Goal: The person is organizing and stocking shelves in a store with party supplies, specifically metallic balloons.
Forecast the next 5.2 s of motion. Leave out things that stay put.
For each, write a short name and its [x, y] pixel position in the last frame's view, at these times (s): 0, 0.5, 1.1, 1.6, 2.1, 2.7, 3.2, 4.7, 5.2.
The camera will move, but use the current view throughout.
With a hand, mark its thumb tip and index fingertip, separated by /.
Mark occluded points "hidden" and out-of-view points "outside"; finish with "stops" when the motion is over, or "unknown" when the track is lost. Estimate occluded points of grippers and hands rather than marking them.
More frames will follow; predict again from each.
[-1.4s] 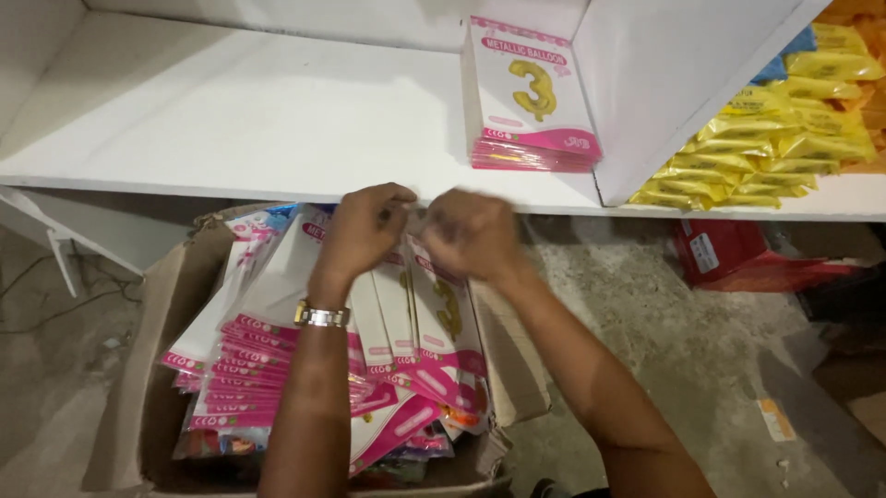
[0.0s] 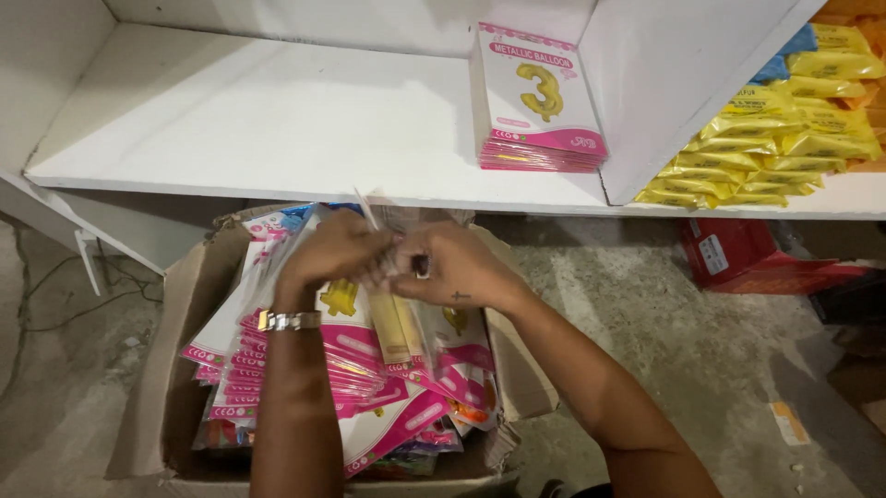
pink and white number 3 balloon packet: [395, 290] [373, 223] [490, 111] [531, 118] [530, 89] [537, 88] [537, 88] [537, 88] hidden
pink and white number 3 balloon packet: [457, 325] [457, 325] [457, 325] [457, 325] [457, 325] [457, 325] [453, 312] [398, 153] [536, 89]
left hand: [393, 236]/[388, 266] [279, 161]/[296, 179] [390, 138]/[390, 111] [488, 184]/[474, 136] [505, 189]/[479, 133] [479, 194]/[473, 154] [416, 267]/[413, 264] [292, 143]/[329, 143] [441, 172]/[442, 145]
right hand: [394, 288]/[407, 278] [424, 329]/[390, 214] [535, 164]/[508, 145] [530, 194]/[521, 151] [539, 156]/[529, 139] [521, 165]/[515, 136] [417, 289]/[432, 273] [450, 249]/[414, 216] [548, 152]/[535, 121]

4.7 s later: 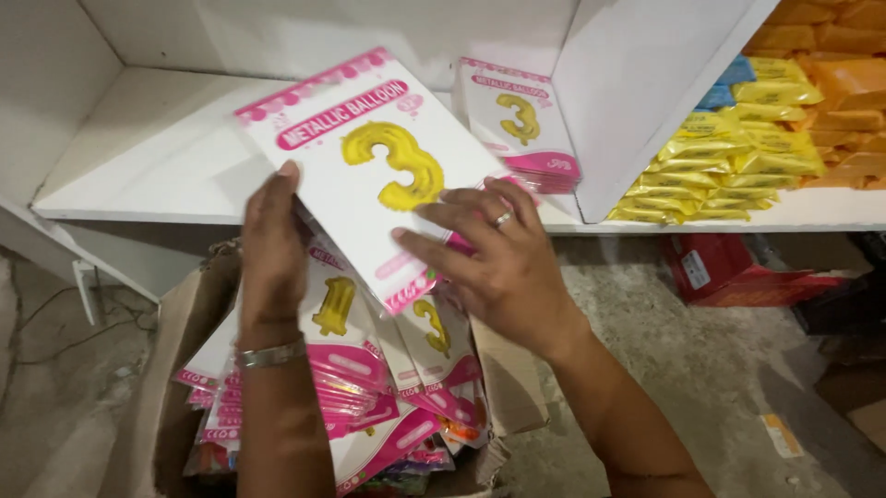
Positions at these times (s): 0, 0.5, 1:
pink and white number 3 balloon packet: [381, 173] [512, 116] [515, 109]
left hand: [290, 168]/[324, 167] [427, 192]/[429, 167] [421, 249]/[402, 188]
right hand: [434, 260]/[399, 230] [529, 172]/[515, 144] [520, 176]/[525, 164]

